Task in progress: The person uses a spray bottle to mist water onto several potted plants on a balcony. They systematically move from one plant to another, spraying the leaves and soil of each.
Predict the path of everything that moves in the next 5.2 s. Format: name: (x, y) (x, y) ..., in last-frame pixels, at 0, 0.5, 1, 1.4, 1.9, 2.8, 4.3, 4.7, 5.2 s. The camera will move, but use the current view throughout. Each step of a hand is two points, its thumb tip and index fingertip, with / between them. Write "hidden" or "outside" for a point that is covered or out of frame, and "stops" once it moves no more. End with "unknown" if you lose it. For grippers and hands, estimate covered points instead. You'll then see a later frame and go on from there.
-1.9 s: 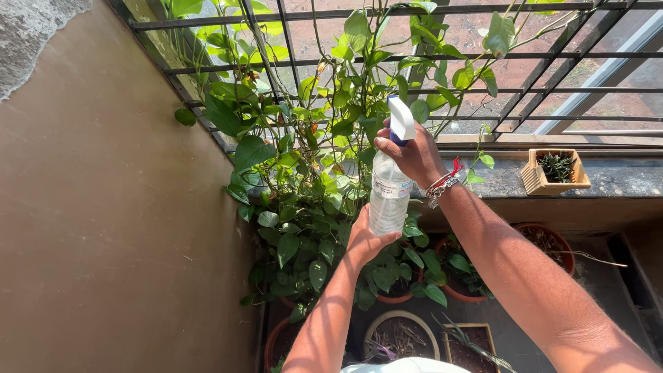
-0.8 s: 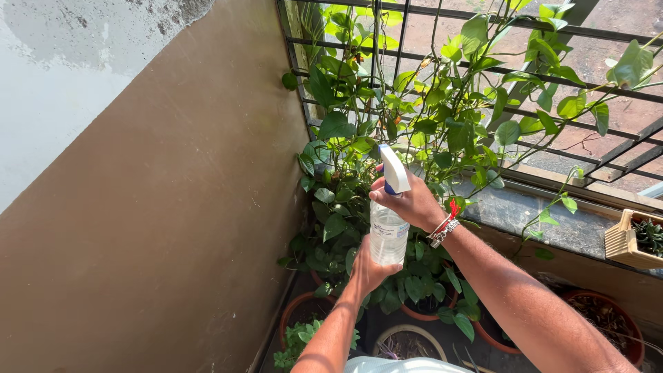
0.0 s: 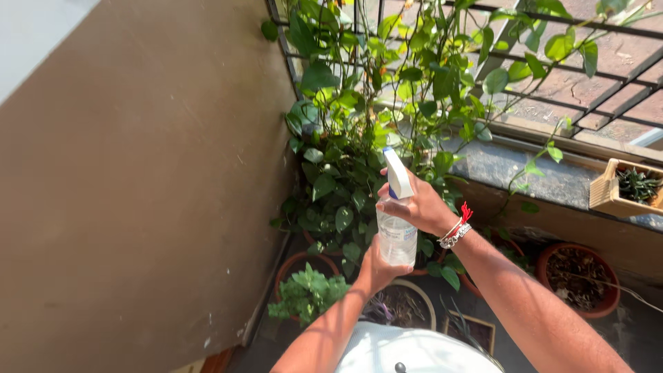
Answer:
clear spray bottle with white and blue nozzle: (397, 214) (396, 283) (360, 338) (338, 348) (347, 367) (370, 347) outside outside outside
left hand: (411, 268)/(393, 235) (415, 340)/(392, 300) outside/(359, 352) outside/(338, 370) outside outside/(378, 369) outside outside outside
right hand: (379, 209)/(383, 172) (377, 269)/(382, 248) (333, 330)/(345, 291) (312, 330)/(327, 316) (329, 349)/(348, 320) (409, 319)/(427, 268) outside outside outside

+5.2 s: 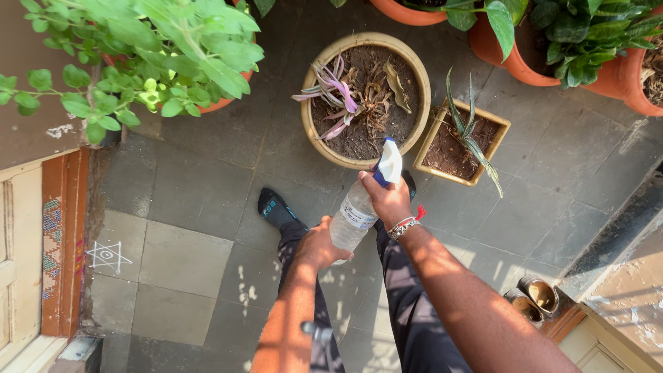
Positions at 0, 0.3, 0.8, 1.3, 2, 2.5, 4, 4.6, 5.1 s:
clear spray bottle with white and blue nozzle: (362, 204) (360, 201) (358, 201) (358, 200) (358, 198) (383, 213) (407, 203) stops
left hand: (350, 259)/(332, 224) (348, 255)/(331, 221) (349, 253)/(332, 216) (348, 252)/(331, 215) (349, 251)/(335, 214) (363, 256)/(347, 210) (383, 242)/(369, 209) stops
right hand: (361, 174)/(369, 168) (361, 173)/(372, 162) (357, 175)/(370, 161) (357, 175)/(369, 162) (357, 177)/(372, 160) (395, 194)/(409, 181) (425, 179)/(425, 178) stops

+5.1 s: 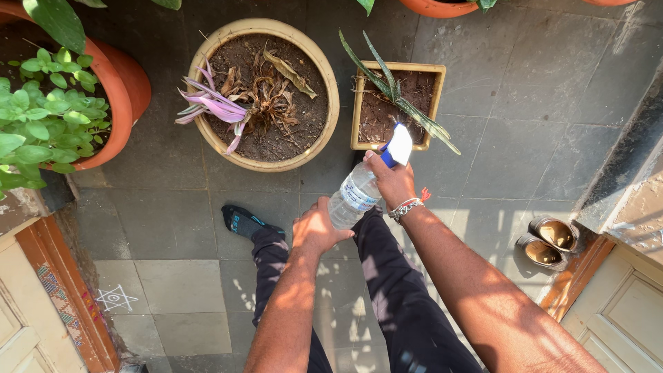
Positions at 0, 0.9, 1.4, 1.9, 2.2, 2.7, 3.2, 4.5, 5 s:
clear spray bottle with white and blue nozzle: (365, 184) (366, 194) (381, 244) (427, 295) (426, 295) outside hidden outside hidden
left hand: (352, 237)/(327, 203) (350, 247)/(324, 212) (348, 324)/(310, 274) outside/(316, 329) outside/(313, 329) outside/(27, 361) outside outside outside
right hand: (369, 153)/(377, 151) (372, 164)/(380, 158) (400, 206)/(404, 190) (483, 263)/(482, 184) (461, 256)/(463, 161) unknown

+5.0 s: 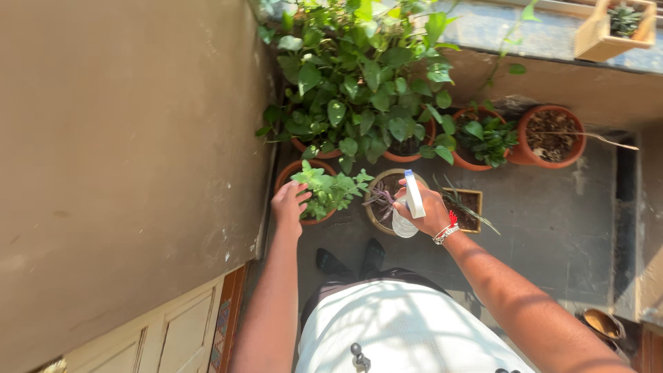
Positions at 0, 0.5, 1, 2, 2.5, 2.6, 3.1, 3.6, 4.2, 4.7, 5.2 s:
clear spray bottle with white and blue nozzle: (407, 210) (508, 209) outside outside outside outside outside outside outside outside outside
left hand: (295, 185)/(300, 182) (346, 204)/(351, 204) (429, 231)/(431, 237) (620, 151)/(606, 157) (615, 69)/(605, 71) (611, 65)/(599, 62) (600, 82)/(582, 81) (588, 68)/(573, 67) (555, 93)/(544, 94) (572, 71)/(558, 70) outside
right hand: (395, 207)/(400, 181) (511, 200)/(532, 183) outside outside outside outside outside outside outside outside outside

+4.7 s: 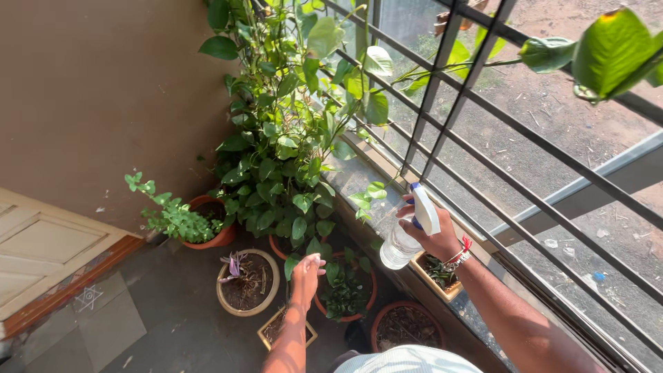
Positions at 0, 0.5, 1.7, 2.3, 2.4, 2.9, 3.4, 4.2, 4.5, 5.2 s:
clear spray bottle with white and blue nozzle: (407, 233) (445, 253) (360, 262) (327, 258) (326, 258) (348, 246) (354, 216) (346, 186) (342, 188) (387, 238)
left hand: (316, 259)/(320, 255) (378, 243)/(381, 239) outside (257, 354)/(240, 343) (258, 354)/(241, 344) (264, 336)/(252, 333) (282, 277)/(273, 273) (262, 237)/(255, 242) (257, 252)/(251, 257) (353, 171)/(353, 170)
right hand: (401, 225)/(403, 200) (436, 244)/(437, 217) (357, 250)/(352, 243) (328, 244)/(328, 231) (326, 243)/(324, 235) (349, 233)/(352, 220) (353, 202)/(354, 189) (344, 174)/(344, 164) (337, 178)/(341, 156) (384, 231)/(394, 212)

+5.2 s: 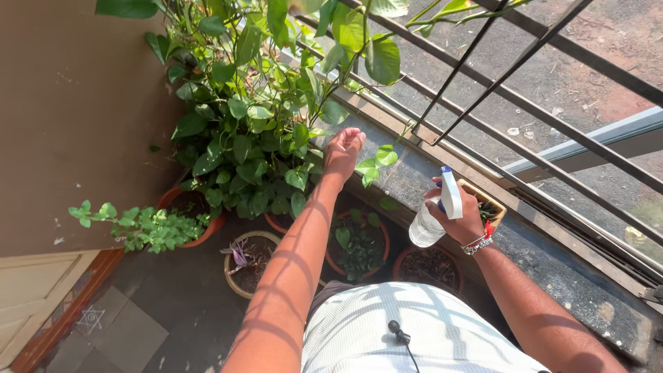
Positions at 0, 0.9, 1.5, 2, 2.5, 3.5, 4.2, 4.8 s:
clear spray bottle with white and blue nozzle: (433, 213) (419, 187) (402, 171) (400, 158) (396, 161) (435, 214) (412, 221) (416, 228)
left hand: (363, 134)/(361, 130) (356, 85)/(358, 84) (378, 75)/(381, 74) (370, 86)/(375, 82) (369, 89)/(372, 84) (387, 170)/(381, 166) (380, 175)/(385, 175) (361, 175)/(364, 177)
right hand: (427, 205)/(434, 179) (409, 178)/(411, 149) (390, 160)/(391, 133) (386, 146)/(389, 119) (381, 141)/(388, 123) (427, 208)/(432, 184) (392, 214)/(397, 197) (402, 229)/(405, 210)

